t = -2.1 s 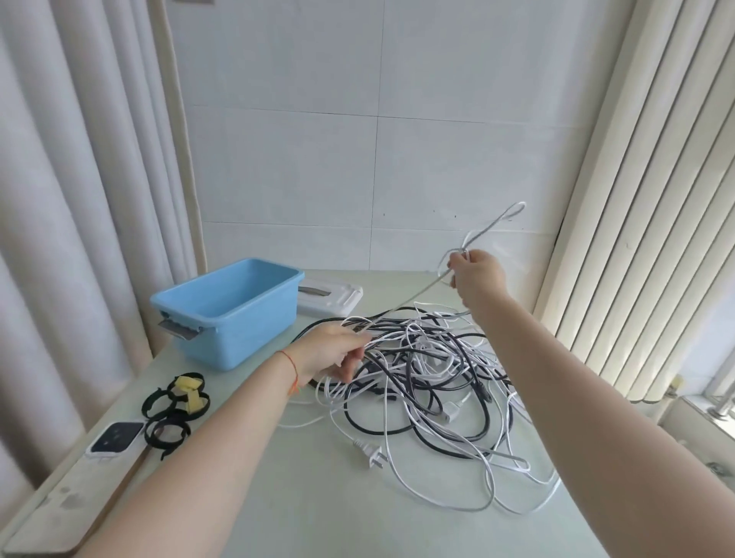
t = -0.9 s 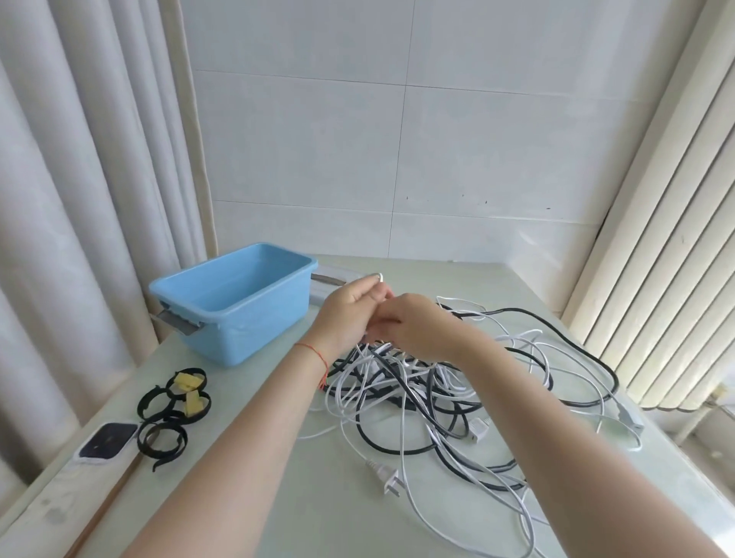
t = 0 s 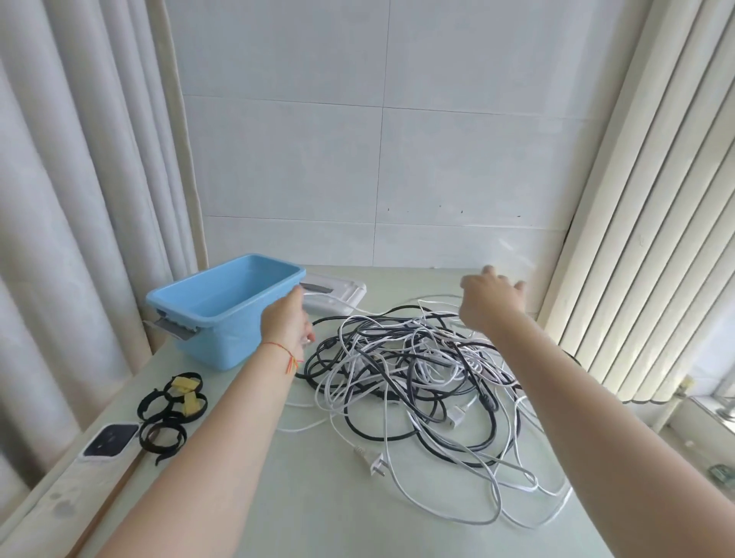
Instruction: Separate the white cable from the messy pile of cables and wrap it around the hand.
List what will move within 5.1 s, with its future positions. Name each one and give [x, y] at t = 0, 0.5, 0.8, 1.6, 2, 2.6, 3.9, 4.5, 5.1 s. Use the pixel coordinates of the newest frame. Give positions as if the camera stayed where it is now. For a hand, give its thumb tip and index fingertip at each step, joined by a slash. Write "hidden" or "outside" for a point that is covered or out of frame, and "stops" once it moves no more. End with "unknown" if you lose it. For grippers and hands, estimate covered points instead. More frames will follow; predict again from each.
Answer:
white cable: [327, 299] [360, 285] [364, 320] [372, 283] [359, 279] [363, 290] [395, 287] [350, 287] [377, 309]
left hand: [301, 292]/[302, 310] [345, 271]/[332, 294] [365, 298]/[354, 322] [361, 281]/[345, 310] [335, 267]/[324, 284] [365, 251]/[387, 265] [387, 299]/[385, 316] [338, 282]/[321, 310] [366, 280]/[339, 310]
right hand: [480, 303]/[472, 292] [391, 309]/[391, 308] [391, 307]/[393, 306] [394, 283]/[388, 294] [399, 297]/[402, 311] [374, 330]/[382, 336] [397, 288]/[397, 301] [481, 294]/[481, 285] [398, 289]/[394, 296]

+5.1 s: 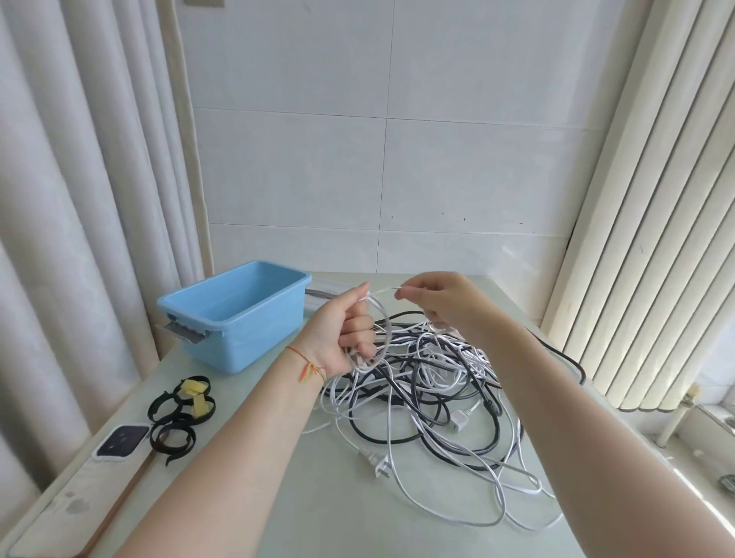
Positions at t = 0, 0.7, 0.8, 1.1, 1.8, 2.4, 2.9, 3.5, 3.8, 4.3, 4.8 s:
white cable: [381, 313] [312, 327] [319, 327] [363, 295] [418, 323] [391, 302] [432, 304] [427, 284] [447, 292] [422, 305] [386, 309]
left hand: [370, 285]/[344, 314] [273, 302]/[272, 319] [281, 293]/[288, 301] [352, 255]/[368, 266] [429, 328]/[398, 341] [388, 287]/[372, 308] [431, 291]/[421, 304] [420, 286]/[408, 305] [449, 292]/[439, 309] [410, 279]/[414, 297] [378, 273]/[357, 297]
right hand: [401, 294]/[398, 301] [447, 334]/[450, 333] [441, 324]/[448, 329] [396, 334]/[398, 350] [449, 311]/[436, 311] [487, 293]/[480, 306] [512, 306]/[501, 322] [461, 294]/[465, 293] [460, 281]/[457, 290] [451, 326]/[437, 333] [466, 279]/[466, 303]

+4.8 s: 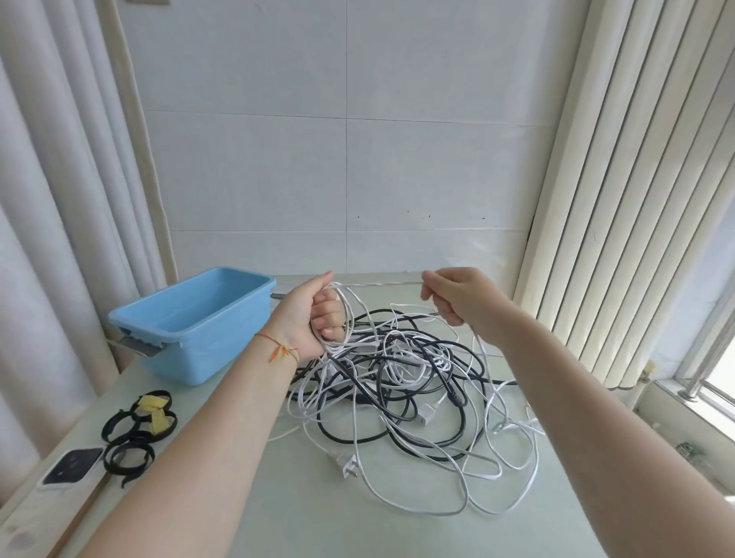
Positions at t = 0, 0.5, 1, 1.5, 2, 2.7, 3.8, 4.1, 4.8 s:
white cable: [347, 308] [327, 311] [376, 304] [370, 295] [393, 328] [366, 318] [388, 327] [378, 317] [333, 276]
left hand: [337, 274]/[316, 298] [300, 285]/[298, 307] [358, 271]/[358, 292] [351, 279]/[336, 308] [377, 284]/[359, 327] [347, 269]/[341, 313] [381, 289]/[370, 326] [348, 281]/[363, 286] [351, 263]/[367, 273]
right hand: [423, 274]/[424, 298] [522, 305]/[521, 297] [388, 297]/[387, 305] [368, 296]/[381, 292] [417, 247]/[410, 264] [386, 309]/[371, 313] [372, 276]/[379, 305] [380, 298]/[379, 326] [366, 335]/[368, 352]

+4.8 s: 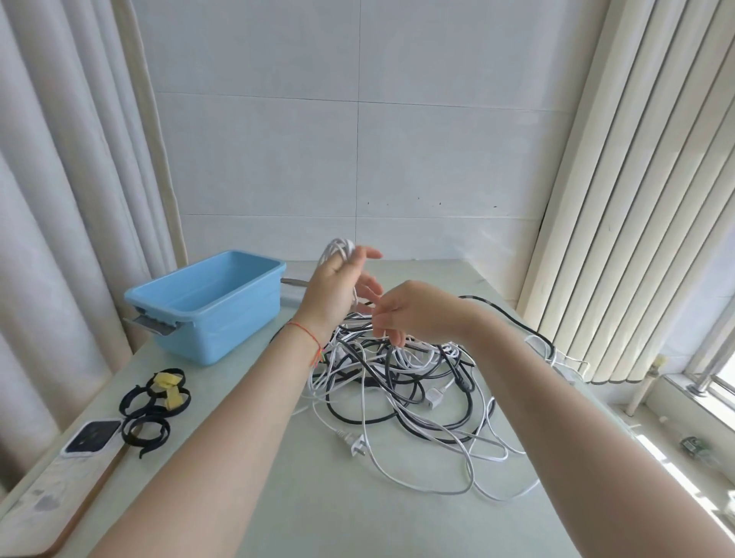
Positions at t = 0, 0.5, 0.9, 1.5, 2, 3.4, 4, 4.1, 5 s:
white cable: [345, 259] [370, 304] [346, 290] [330, 285] [350, 282] [357, 267] [295, 272] [284, 270] [318, 281]
left hand: [362, 246]/[378, 257] [399, 303]/[363, 322] [323, 258]/[303, 285] [299, 249]/[287, 284] [393, 282]/[377, 306] [384, 269]/[379, 289] [313, 276]/[317, 290] [298, 273]/[305, 288] [343, 288]/[343, 299]
right hand: [377, 318]/[378, 335] [398, 318]/[399, 314] [393, 287]/[399, 293] [388, 290]/[380, 310] [388, 300]/[390, 314] [404, 289]/[410, 291] [491, 333]/[503, 345] [534, 312]/[529, 315] [558, 282]/[574, 263]

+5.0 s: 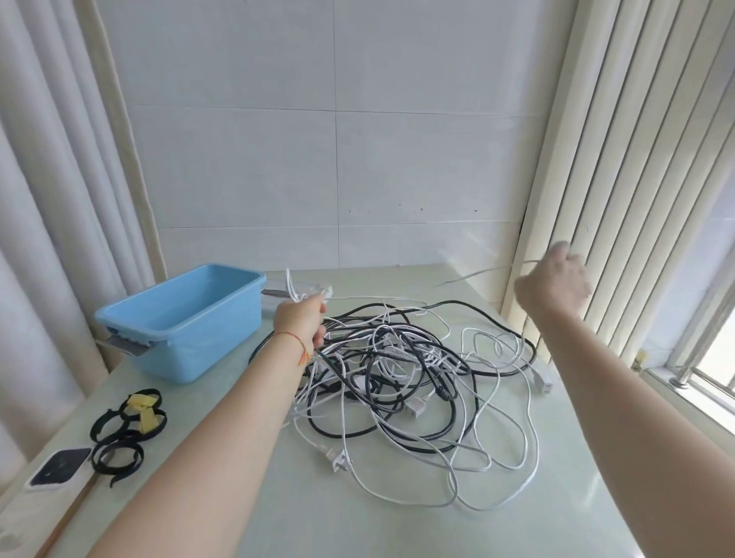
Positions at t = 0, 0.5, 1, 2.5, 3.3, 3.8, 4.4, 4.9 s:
white cable: [296, 293] [335, 284] [344, 290] [360, 314] [344, 313] [296, 292] [333, 264] [359, 325]
left hand: [322, 300]/[322, 310] [361, 292]/[356, 304] [379, 296]/[364, 309] [365, 313]/[332, 329] [323, 275]/[303, 313] [264, 278]/[265, 288] [346, 263]/[349, 284] [372, 306]/[361, 335]
right hand: [535, 285]/[550, 266] [365, 298]/[389, 308] [357, 284]/[370, 315] [373, 326]/[369, 316] [396, 304]/[400, 316] [421, 317]/[423, 314] [358, 321]/[359, 330] [361, 311]/[380, 309]

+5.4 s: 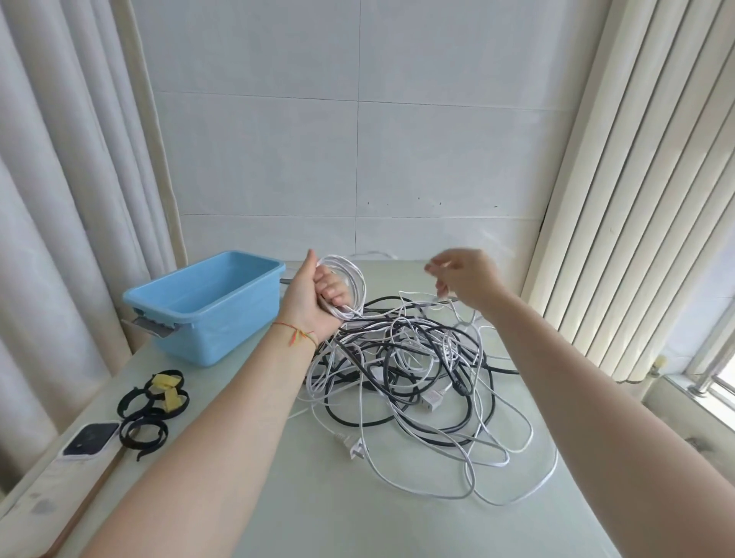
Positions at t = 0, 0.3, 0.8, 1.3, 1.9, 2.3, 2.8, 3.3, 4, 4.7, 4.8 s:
white cable: [353, 285] [341, 268] [326, 268] [298, 276] [311, 260] [329, 261] [257, 261] [352, 235] [342, 218] [335, 91] [363, 73]
left hand: [315, 249]/[314, 281] [368, 258]/[366, 273] [341, 262]/[350, 275] [305, 271]/[316, 277] [325, 253]/[338, 261] [348, 254]/[363, 265] [242, 237]/[262, 243] [367, 231]/[378, 236] [347, 209]/[356, 206] [347, 77]/[361, 78] [384, 59]/[392, 74]
right hand: [430, 269]/[428, 272] [382, 265]/[379, 272] [392, 309]/[388, 312] [435, 262]/[437, 297] [459, 250]/[463, 228] [375, 285]/[360, 275] [495, 305]/[479, 316] [383, 249]/[387, 265] [376, 234]/[379, 245] [440, 76]/[433, 94] [415, 73]/[407, 85]

